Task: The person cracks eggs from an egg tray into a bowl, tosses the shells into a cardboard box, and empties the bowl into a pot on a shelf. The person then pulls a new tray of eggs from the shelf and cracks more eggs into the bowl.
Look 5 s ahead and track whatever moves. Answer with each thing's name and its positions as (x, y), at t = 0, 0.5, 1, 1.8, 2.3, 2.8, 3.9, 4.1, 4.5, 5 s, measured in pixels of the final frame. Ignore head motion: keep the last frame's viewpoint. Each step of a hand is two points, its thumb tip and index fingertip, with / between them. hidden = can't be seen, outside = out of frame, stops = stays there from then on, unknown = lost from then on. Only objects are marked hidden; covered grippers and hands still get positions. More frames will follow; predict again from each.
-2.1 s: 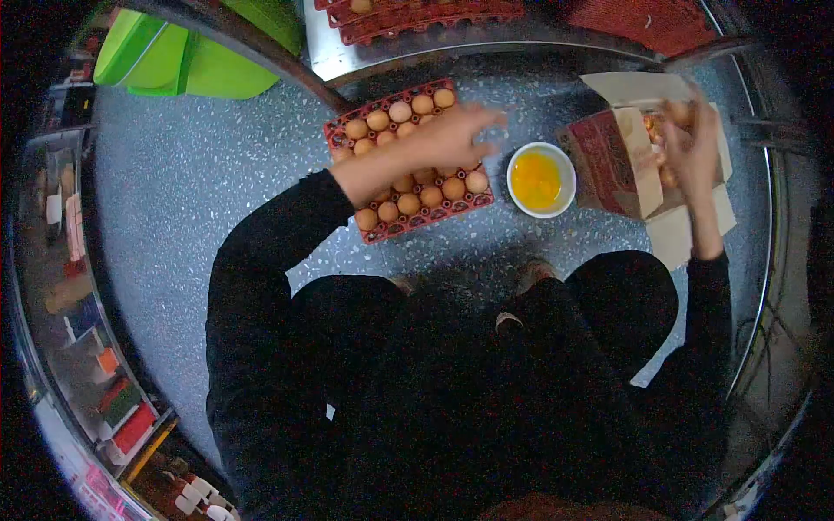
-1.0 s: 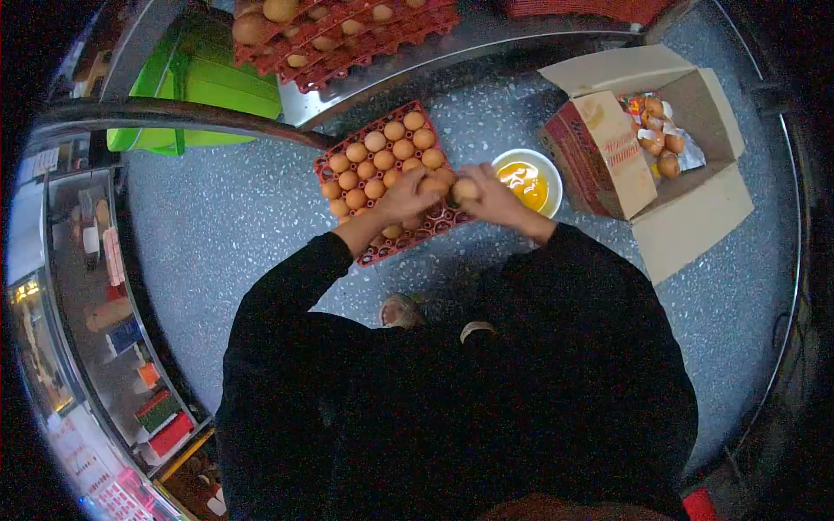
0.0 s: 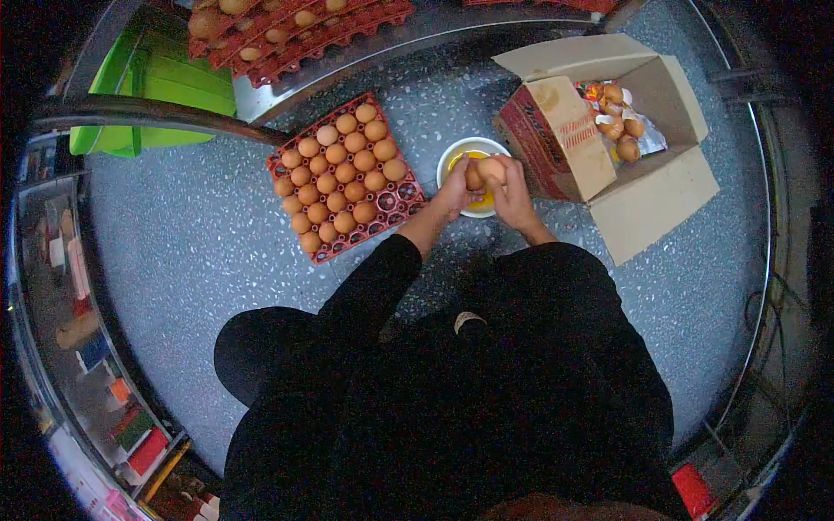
pale brown egg: (491, 171) (493, 168) (487, 169) (475, 166) (483, 155) (601, 103) hidden hidden hidden hidden
brown egg: (474, 176) (468, 168) hidden hidden hidden hidden (496, 163) (508, 172) (514, 173) (490, 168)
brown egg: (394, 169) (394, 169) (394, 169) (394, 169) (394, 169) (394, 169) hidden hidden (422, 154) (476, 174)
left hand: (466, 155)/(482, 161) (486, 175)/(480, 160) (483, 180)/(478, 167) (468, 180)/(469, 165) (474, 165)/(482, 145) (601, 129)/(604, 92) (403, 158)/(402, 153) (396, 171)/(398, 165) (423, 152)/(422, 147) (472, 156)/(489, 160)
right hand: (495, 176)/(499, 155) (500, 164)/(493, 159) (487, 177)/(488, 159) (499, 189)/(491, 158) (499, 180)/(493, 146) (637, 131)/(665, 114) (495, 161)/(492, 147) (508, 167)/(504, 157) (516, 173)/(514, 155) (491, 178)/(498, 151)

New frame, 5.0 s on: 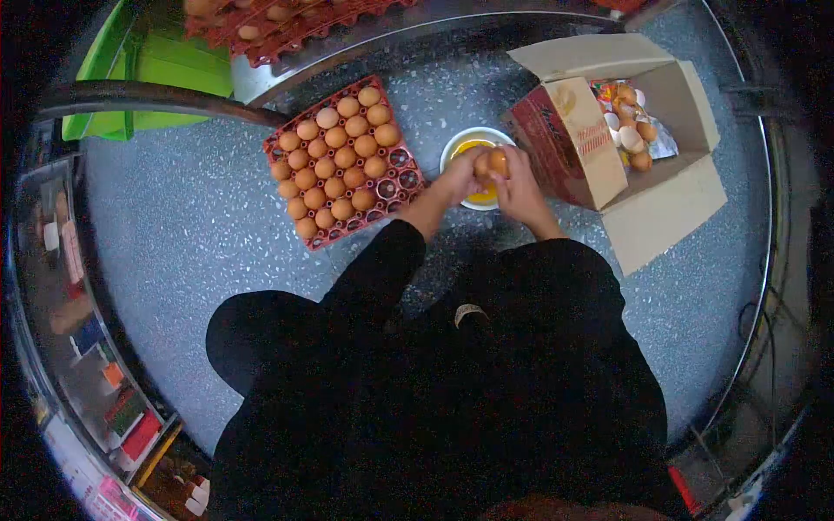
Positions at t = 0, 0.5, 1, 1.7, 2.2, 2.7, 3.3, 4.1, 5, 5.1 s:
brown egg: (498, 162) (514, 155) (503, 169) (489, 164) (482, 163) (479, 159) (482, 155) (585, 110) hidden hidden
brown egg: (482, 165) (483, 162) (477, 160) hidden hidden hidden hidden hidden (500, 172) (500, 171)
brown egg: (364, 199) (364, 199) (364, 199) (364, 199) (364, 199) (364, 199) (364, 199) (364, 199) (416, 179) (422, 177)
left hand: (479, 147)/(496, 152) (477, 147)/(490, 153) (489, 168)/(486, 156) (483, 174)/(473, 157) (489, 179)/(475, 160) (473, 175)/(473, 151) (472, 164)/(486, 142) (571, 87)/(583, 95) (368, 197)/(360, 185) (369, 197)/(360, 186)
right hand: (499, 172)/(508, 144) (516, 153)/(513, 138) (509, 153)/(495, 154) (492, 174)/(491, 154) (487, 174)/(488, 151) (494, 181)/(487, 147) (514, 176)/(495, 151) (599, 144)/(610, 109) (498, 169)/(496, 155) (501, 168)/(498, 153)

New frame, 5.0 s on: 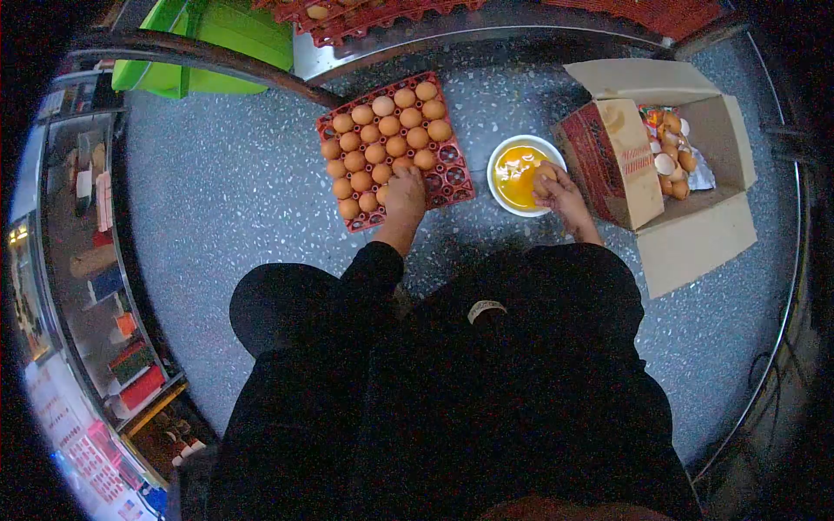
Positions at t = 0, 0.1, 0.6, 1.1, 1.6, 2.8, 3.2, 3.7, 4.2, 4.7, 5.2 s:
brown egg: (545, 181) (545, 180) (550, 174) (555, 167) (552, 170) (533, 172) (527, 172) (562, 164) hidden hidden hidden
brown egg: (463, 176) (470, 175) (504, 169) (523, 165) (523, 160) hidden hidden hidden hidden (539, 153) (571, 178)
brown egg: (425, 159) (425, 159) (425, 159) (425, 159) (425, 159) (425, 159) (425, 159) (425, 159) (425, 159) (425, 159) (461, 156)
left hand: (414, 187)/(408, 174) (415, 187)/(408, 175) (506, 156)/(509, 159) (522, 147)/(539, 156) (536, 168)/(534, 160) (532, 186)/(527, 168) (522, 176)/(517, 168) (547, 168)/(544, 155) (673, 155)/(667, 133) (512, 135)/(512, 144) (431, 161)/(433, 152)
right hand: (543, 178)/(543, 164) (546, 177)/(545, 163) (543, 177)/(550, 154) (546, 178)/(556, 153) (562, 160)/(549, 155) (539, 185)/(534, 157) (553, 183)/(543, 167) (576, 186)/(577, 161) (690, 177)/(708, 157) (535, 153)/(533, 144) (572, 176)/(569, 163)

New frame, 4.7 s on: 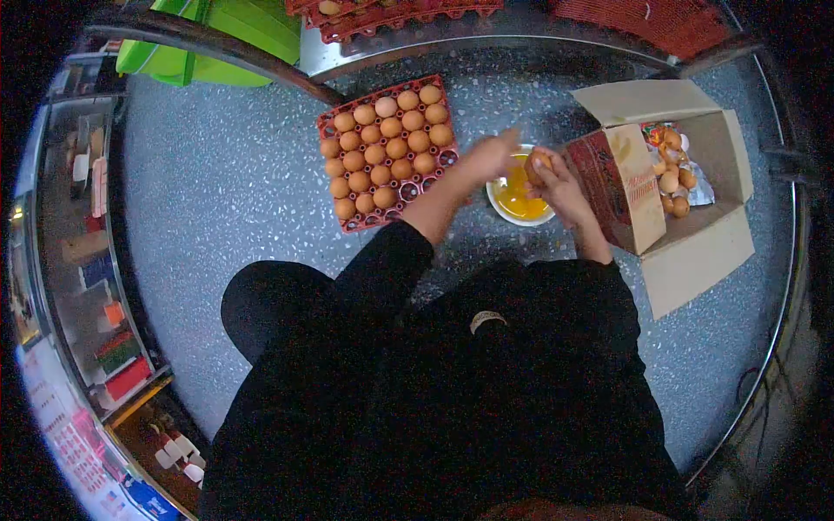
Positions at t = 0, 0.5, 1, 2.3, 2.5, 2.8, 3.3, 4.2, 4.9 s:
brown egg: (540, 163) (570, 188) (556, 180) (549, 181) (553, 185) (551, 187) (545, 185) hidden hidden
brown egg: (424, 163) (460, 162) (500, 162) (530, 176) (534, 177) (533, 178) hidden hidden (484, 192)
left hand: (514, 142)/(513, 152) (431, 165)/(433, 156) (505, 154)/(503, 149) (534, 181)/(537, 171) (533, 185)/(534, 169) (536, 192)/(535, 171) (534, 194)/(545, 176) (677, 170)/(711, 155) (439, 107)/(438, 92)
right hand: (536, 162)/(534, 153) (571, 186)/(569, 174) (549, 186)/(561, 165) (543, 184)/(543, 176) (542, 187)/(542, 175) (539, 190)/(541, 177) (549, 196)/(554, 176) (699, 196)/(715, 188) (481, 195)/(475, 180)

